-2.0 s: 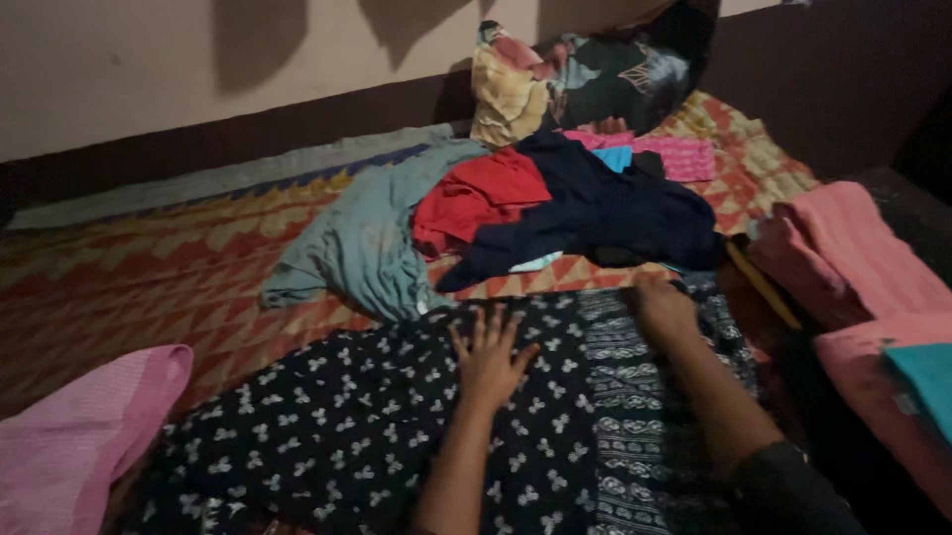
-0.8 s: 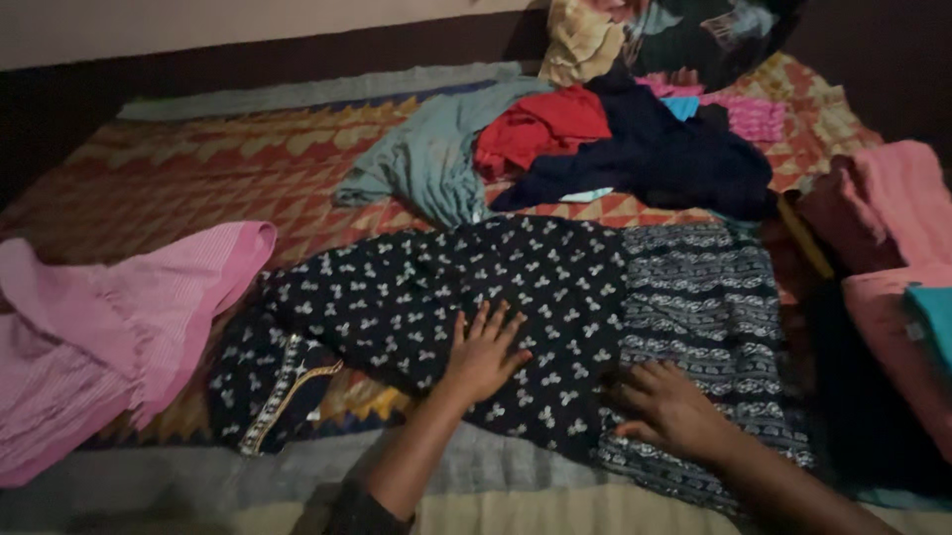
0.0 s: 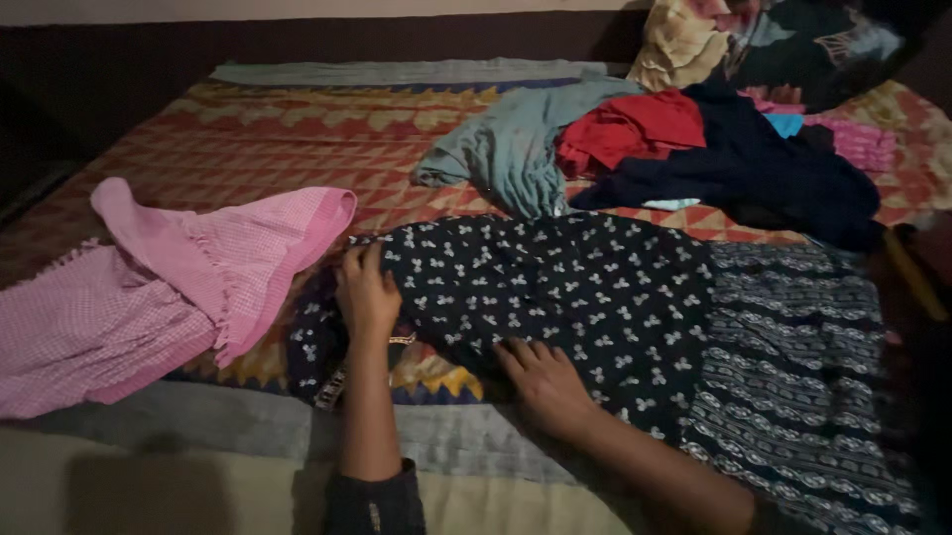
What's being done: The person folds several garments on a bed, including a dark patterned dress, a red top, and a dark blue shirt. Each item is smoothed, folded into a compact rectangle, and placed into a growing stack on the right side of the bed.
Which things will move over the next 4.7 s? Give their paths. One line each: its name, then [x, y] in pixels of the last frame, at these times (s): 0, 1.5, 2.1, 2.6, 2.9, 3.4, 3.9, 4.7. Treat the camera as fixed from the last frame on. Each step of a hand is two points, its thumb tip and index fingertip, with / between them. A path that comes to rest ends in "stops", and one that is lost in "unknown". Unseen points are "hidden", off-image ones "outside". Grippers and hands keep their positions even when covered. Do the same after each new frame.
black dress with white floral pattern: [573, 320] [574, 296] [575, 314] [549, 302] [546, 301] [549, 299] [581, 295] [564, 295]
left hand: [386, 276]/[377, 245] [387, 278]/[380, 251] [547, 324]/[528, 289] [716, 504]/[741, 450] [732, 495]/[749, 490] [751, 447]/[755, 433] [823, 489]/[833, 494] [696, 475]/[699, 458]
right hand: [496, 395]/[498, 344] [500, 382]/[485, 347] [696, 464]/[667, 393] [823, 505]/[790, 471] [804, 508]/[791, 464] [843, 499]/[807, 447] [873, 503]/[881, 463] outside/[837, 534]

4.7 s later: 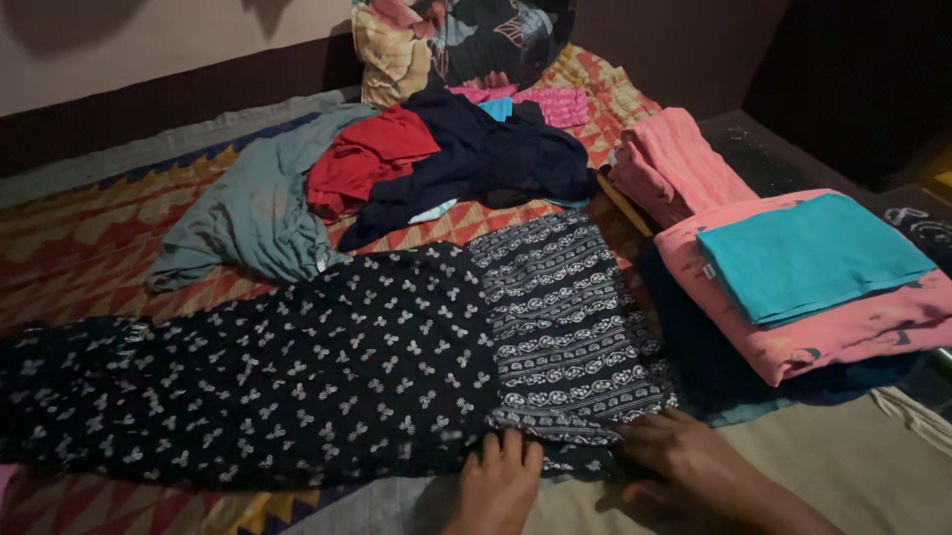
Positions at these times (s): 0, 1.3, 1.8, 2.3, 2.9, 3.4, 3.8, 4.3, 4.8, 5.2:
black dress with white floral pattern: [335, 372] [337, 379] [358, 366] [347, 372] [355, 360] [370, 369] [380, 378] [389, 378] [362, 357] [357, 357]
left hand: [528, 469]/[524, 451] [582, 436]/[585, 415] unknown
right hand: [637, 498]/[629, 464] [516, 237]/[512, 223] [541, 209]/[556, 215] [572, 233]/[584, 206] [609, 475]/[581, 406] [668, 442]/[618, 407] [670, 438]/[619, 411] [646, 348]/[628, 335] [619, 273]/[619, 271] [593, 284]/[589, 258]

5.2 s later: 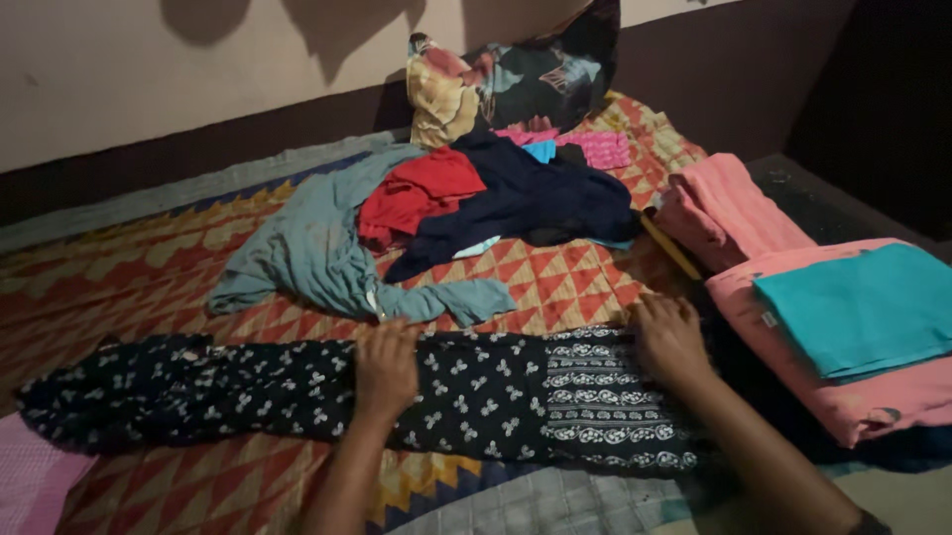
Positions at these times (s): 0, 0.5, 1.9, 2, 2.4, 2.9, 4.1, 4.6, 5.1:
black dress with white floral pattern: [394, 394] [393, 403] [357, 387] [390, 405] [411, 395] [387, 338] [455, 394] [467, 397] [459, 415]
left hand: [413, 349]/[414, 327] [375, 395]/[374, 389] [161, 502]/[154, 464] [197, 526]/[199, 486] [235, 468]/[232, 446] [139, 471]/[124, 432] [490, 462]/[480, 410] [494, 480]/[479, 412] [419, 465]/[428, 440]
right hand: [637, 338]/[633, 311] [631, 470]/[584, 410] [615, 233]/[610, 223] [624, 226]/[615, 212] [665, 236]/[655, 228] [606, 198]/[592, 187] [608, 239]/[604, 233] [587, 236]/[605, 219] [425, 402]/[426, 357]

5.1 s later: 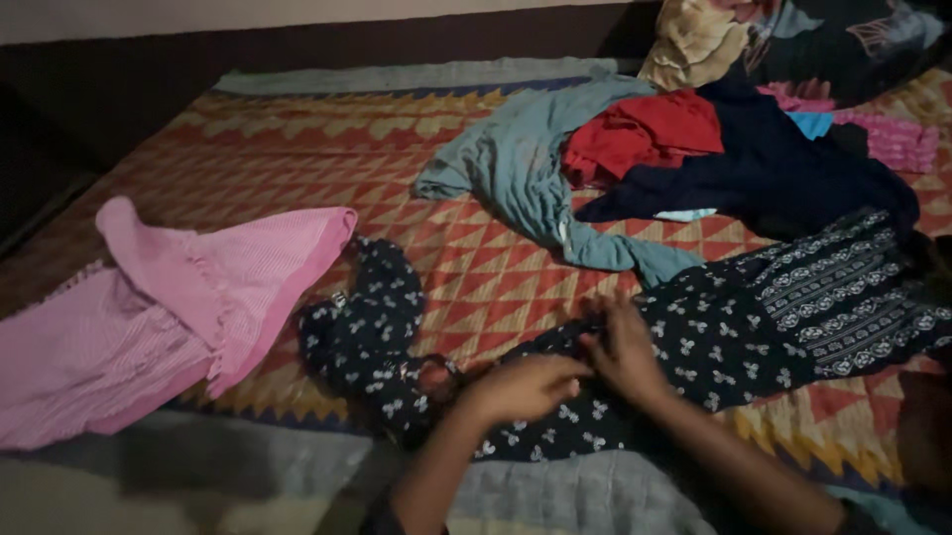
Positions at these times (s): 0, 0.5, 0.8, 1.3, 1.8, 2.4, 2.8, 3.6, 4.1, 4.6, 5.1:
black dress with white floral pattern: [625, 364] [604, 386] [593, 378] [598, 379] [554, 394] [541, 398] [549, 398] [553, 392] [547, 398] stops
left hand: [575, 392]/[586, 374] [383, 364]/[356, 350] [413, 351]/[370, 306] [297, 313]/[280, 301] [113, 432]/[76, 440] [25, 428]/outside [271, 374]/[259, 319] [351, 351]/[352, 328] [348, 359]/[357, 330] [359, 346]/[332, 287] [379, 366]/[390, 324]
right hand: [588, 338]/[607, 297] [441, 452]/[459, 424] [424, 478]/[426, 426] [442, 462]/[423, 420] [436, 499]/[416, 449] [437, 506]/[421, 462] [445, 374]/[451, 359] [410, 328]/[413, 321] [519, 267]/[522, 238] [587, 349]/[595, 303] [439, 349]/[435, 335]

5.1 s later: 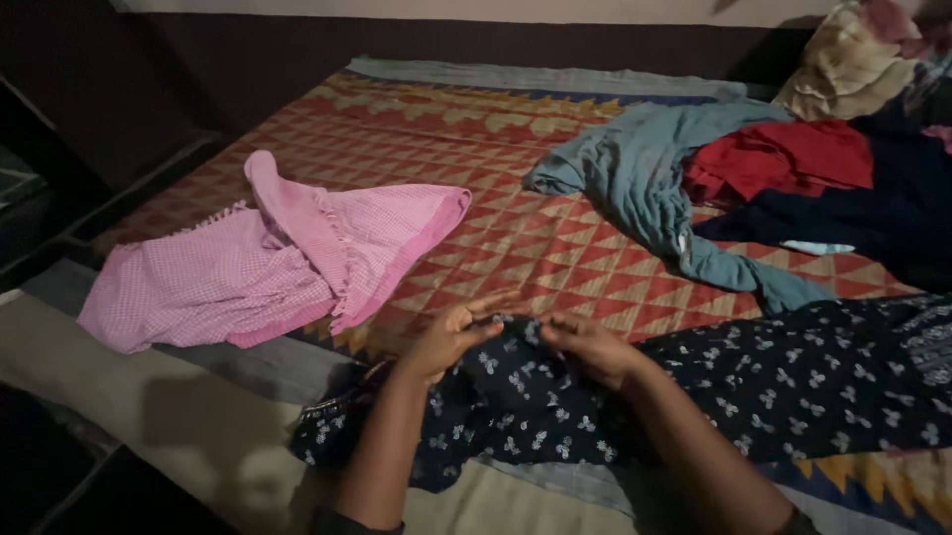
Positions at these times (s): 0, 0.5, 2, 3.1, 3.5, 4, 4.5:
left hand: [502, 331]/[513, 296] [495, 324]/[497, 301] [574, 375]/[564, 359] [351, 362]/[348, 339] [344, 351]/[355, 348] [315, 358]/[310, 360] [371, 411]/[351, 395]
right hand: [548, 330]/[538, 319] [569, 304]/[567, 300] [609, 394]/[618, 352] [673, 315]/[672, 305] [683, 338]/[687, 334] [637, 378]/[643, 356] [589, 462]/[584, 387]

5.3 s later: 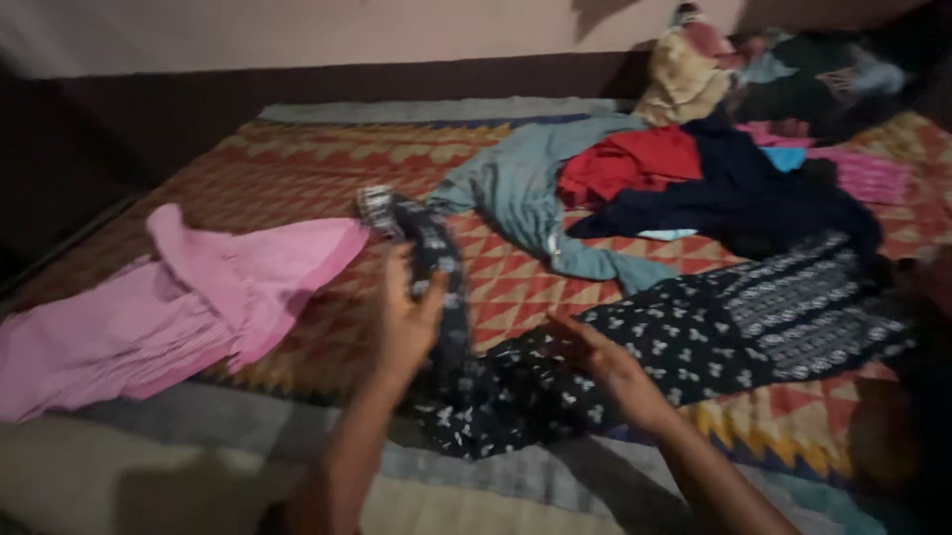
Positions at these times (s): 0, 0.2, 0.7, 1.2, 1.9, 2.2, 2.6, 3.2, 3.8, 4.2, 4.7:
black dress with white floral pattern: [610, 357] [670, 335] [669, 341] [669, 339] [674, 343] [686, 346] [638, 353] [612, 362] [625, 358] stops
left hand: [445, 274]/[422, 247] [642, 319]/[635, 277] [575, 338]/[580, 332] [549, 347]/[543, 324] [502, 340]/[488, 339] [541, 378]/[529, 375] [489, 370]/[477, 348] [491, 422]/[463, 351] [452, 349]/[450, 337] [437, 328]/[448, 344] [486, 363]/[477, 330]
right hand: [595, 348]/[556, 318] [673, 293]/[636, 290] [685, 301]/[691, 292] [695, 308]/[692, 312] [737, 321]/[752, 311] [759, 312]/[764, 313] [700, 312]/[704, 312] [732, 298]/[753, 279] [564, 387]/[558, 347] [479, 471]/[452, 448] [511, 414]/[508, 358]

